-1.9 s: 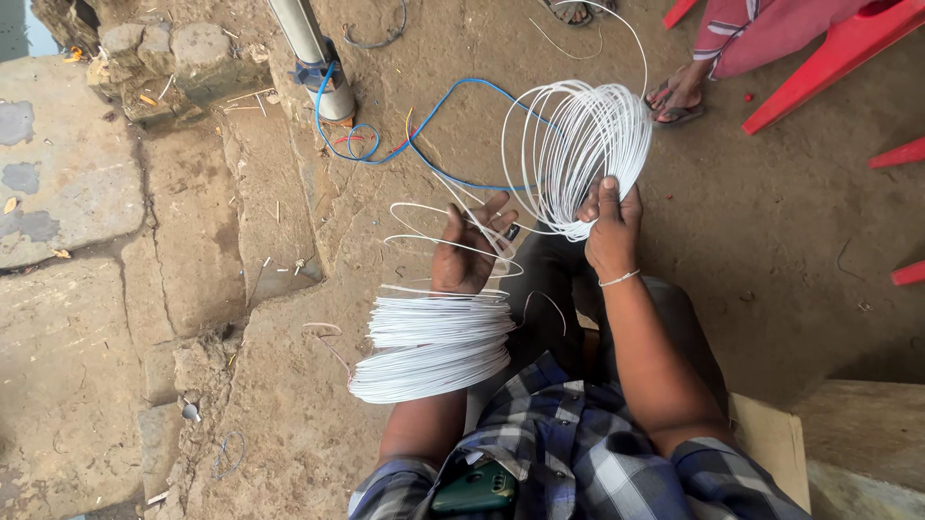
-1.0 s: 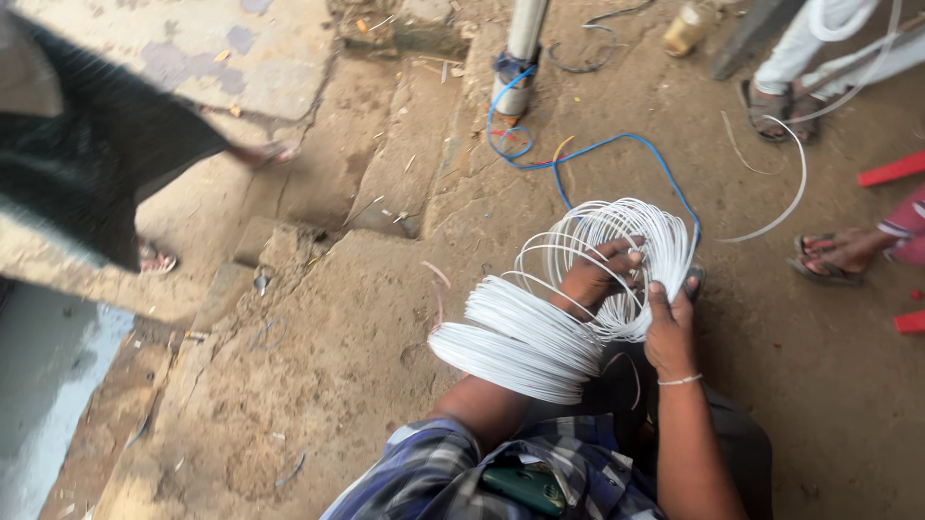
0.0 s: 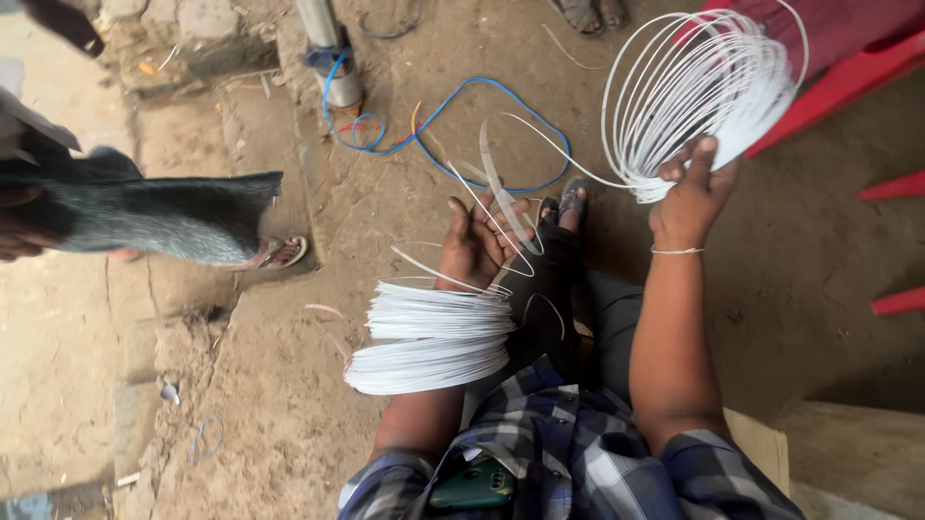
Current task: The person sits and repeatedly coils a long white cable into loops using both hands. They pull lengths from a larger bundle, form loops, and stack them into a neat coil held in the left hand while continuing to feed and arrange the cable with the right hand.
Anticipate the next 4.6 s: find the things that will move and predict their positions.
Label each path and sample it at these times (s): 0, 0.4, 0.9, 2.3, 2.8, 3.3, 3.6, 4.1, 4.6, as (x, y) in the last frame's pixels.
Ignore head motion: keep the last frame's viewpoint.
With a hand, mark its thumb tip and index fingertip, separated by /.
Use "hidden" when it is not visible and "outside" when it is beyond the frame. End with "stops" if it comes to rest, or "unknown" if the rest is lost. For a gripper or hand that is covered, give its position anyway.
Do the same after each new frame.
loose white wire coil: (701, 104) (572, 168) (654, 155) (473, 235) (609, 137) (481, 224) (493, 202) (533, 179) (486, 210)
left hand: (449, 204)/(501, 186) (478, 214)/(506, 188) (436, 203)/(500, 191) (502, 222)/(529, 227) (463, 199)/(507, 192) (481, 205)/(512, 229) (482, 207)/(510, 206) (456, 201)/(504, 194) (462, 202)/(507, 220)
right hand: (707, 140)/(703, 143) (606, 183)/(600, 185) (664, 178)/(660, 180) (503, 266)/(500, 279) (599, 177)/(590, 186) (521, 239)/(511, 239) (530, 214)/(526, 217) (550, 203)/(542, 206) (508, 227)/(497, 226)

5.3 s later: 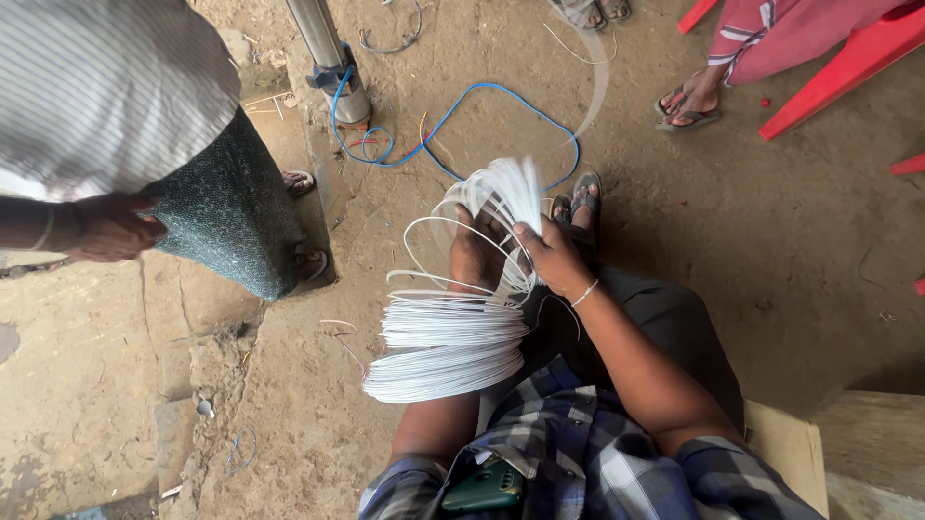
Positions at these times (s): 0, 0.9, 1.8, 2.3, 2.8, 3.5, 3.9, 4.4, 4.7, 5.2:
loose white wire coil: (499, 209) (534, 170) (481, 225) (531, 173) (500, 175) (491, 184) (516, 190) (516, 172) (527, 171) (577, 141)
left hand: (456, 209)/(506, 198) (462, 206)/(501, 192) (467, 213)/(493, 236) (474, 205)/(501, 190) (474, 205)/(498, 190) (473, 210)/(498, 199) (476, 207)/(499, 195) (468, 207)/(490, 194) (475, 216)/(485, 192) (469, 200)/(493, 179)
right hand: (518, 229)/(512, 226) (563, 189)/(555, 185) (507, 237)/(501, 243) (534, 199)/(527, 200) (538, 200)/(536, 198) (530, 202)/(525, 208) (527, 206)/(518, 204) (523, 198)/(516, 205) (545, 187)/(539, 194) (591, 157)/(583, 162)

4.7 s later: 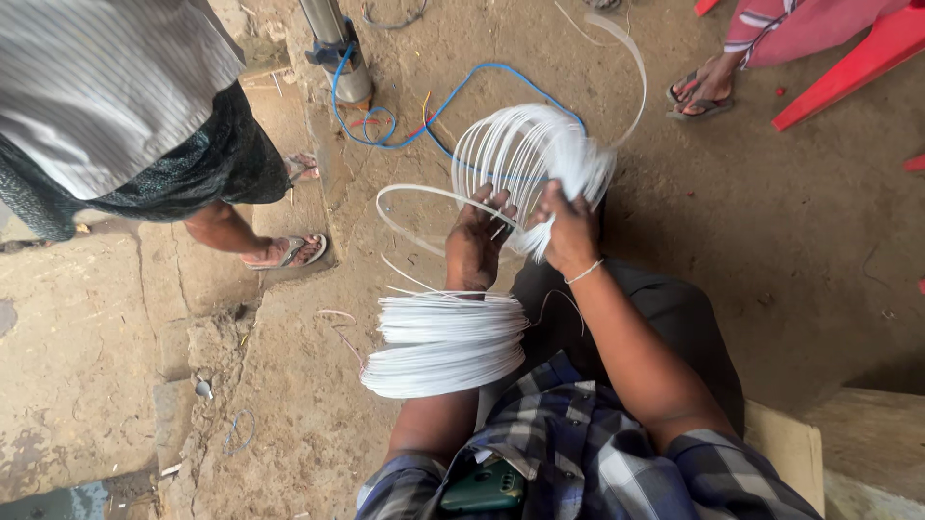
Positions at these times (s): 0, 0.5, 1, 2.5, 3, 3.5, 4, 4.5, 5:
loose white wire coil: (535, 166) (588, 137) (622, 118) (580, 141) (485, 197) (466, 216) (466, 233) (473, 229) (598, 144)
left hand: (479, 211)/(490, 187) (475, 198)/(499, 175) (500, 220)/(515, 181) (450, 193)/(490, 174) (483, 199)/(504, 203) (489, 198)/(523, 217) (499, 214)/(519, 219) (502, 212)/(536, 217) (456, 195)/(512, 182)
right hand: (552, 184)/(546, 190) (601, 154)/(594, 159) (610, 158)/(603, 160) (575, 170)/(566, 171) (512, 225)/(505, 212) (501, 243)/(499, 251) (504, 252)/(499, 219) (507, 253)/(504, 263) (588, 175)/(579, 188)

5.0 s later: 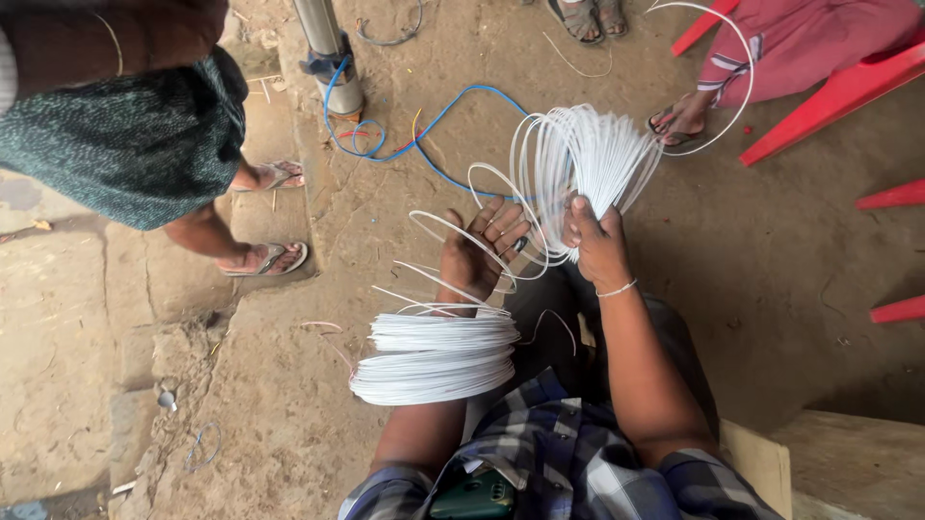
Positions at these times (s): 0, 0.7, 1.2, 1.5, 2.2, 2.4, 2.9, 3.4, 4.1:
loose white wire coil: (590, 170) (478, 226) (530, 193) (585, 169) (478, 242) (480, 239) (526, 195) (535, 198) (581, 174)
left hand: (451, 212)/(505, 202) (455, 211)/(499, 224) (465, 213)/(507, 208) (454, 212)/(501, 202) (496, 219)/(528, 225) (501, 224)/(519, 212) (486, 217)/(505, 204) (486, 215)/(519, 208) (470, 212)/(503, 203)
right hand: (580, 199)/(570, 210) (501, 253)/(490, 254) (545, 215)/(541, 217) (588, 192)/(580, 194) (514, 268)/(510, 275) (506, 274)/(503, 280) (542, 216)/(539, 222) (546, 221)/(539, 221) (559, 197)/(551, 199)

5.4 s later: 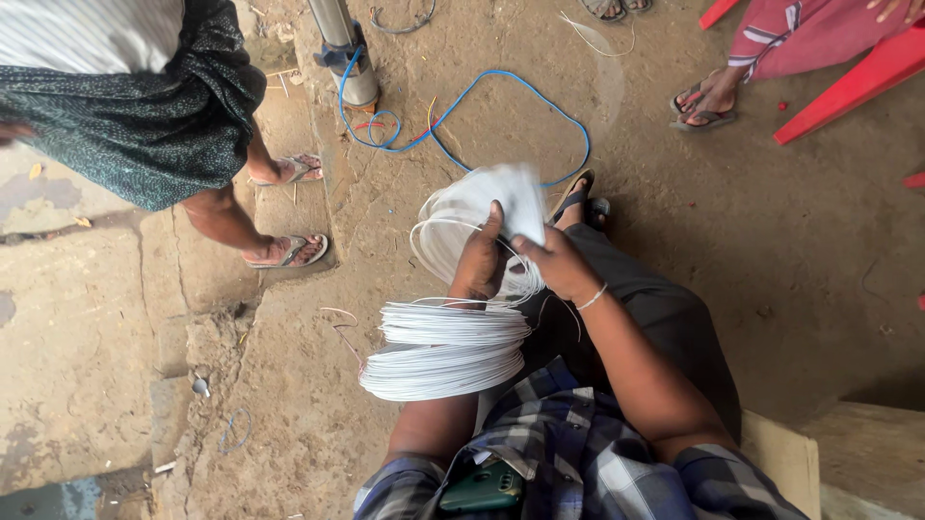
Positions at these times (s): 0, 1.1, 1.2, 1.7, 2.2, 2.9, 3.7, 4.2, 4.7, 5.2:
loose white wire coil: (488, 224) (677, 120) (696, 119) (546, 193) (477, 236) (472, 238) (480, 238) (478, 250) (482, 250) (472, 237)
left hand: (494, 199)/(528, 207) (484, 215)/(479, 202) (462, 210)/(442, 207) (488, 206)/(509, 195) (498, 219)/(511, 218) (490, 220)/(497, 195) (499, 224)/(510, 198) (504, 227)/(510, 198) (507, 222)/(514, 194) (489, 201)/(501, 189)
right hand: (521, 237)/(512, 233) (694, 157)/(687, 159) (718, 150)/(706, 157) (562, 219)/(555, 221) (556, 231)/(556, 239) outside (680, 467)/(607, 390) (698, 475)/(611, 280) outside/(712, 361) (610, 268)/(601, 210)

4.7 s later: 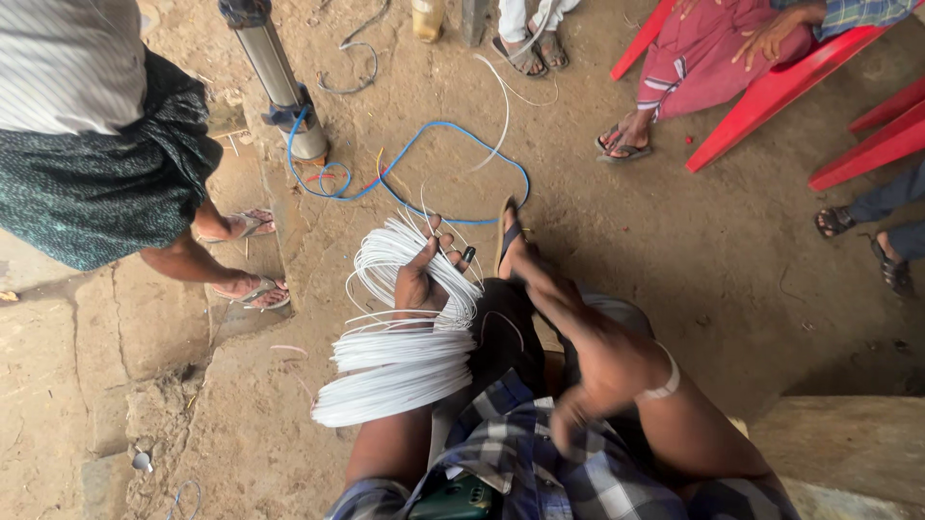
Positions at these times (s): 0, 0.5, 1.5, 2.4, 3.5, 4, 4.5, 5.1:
loose white wire coil: (412, 267) (403, 258) (396, 241) (404, 252) (413, 265) (411, 256) (410, 261) (398, 250)
stacked white wire coil: (395, 371) (390, 360) (379, 346) (387, 350) (394, 366) (393, 360) (395, 353) (378, 352)
left hand: (430, 240)/(437, 218) (415, 224)/(425, 215) (406, 213)/(417, 204) (414, 218)/(425, 204) (420, 227)/(434, 216) (423, 228)/(433, 213) (425, 228)/(434, 211) (415, 217)/(423, 204)
right hand: (561, 452)/(540, 293) (516, 268)/(511, 226) (454, 173)/(479, 158) (561, 126)/(619, 80) (460, 231)/(449, 205) (598, 418)/(533, 365) (321, 125)/(283, 68) (508, 292)/(514, 287)

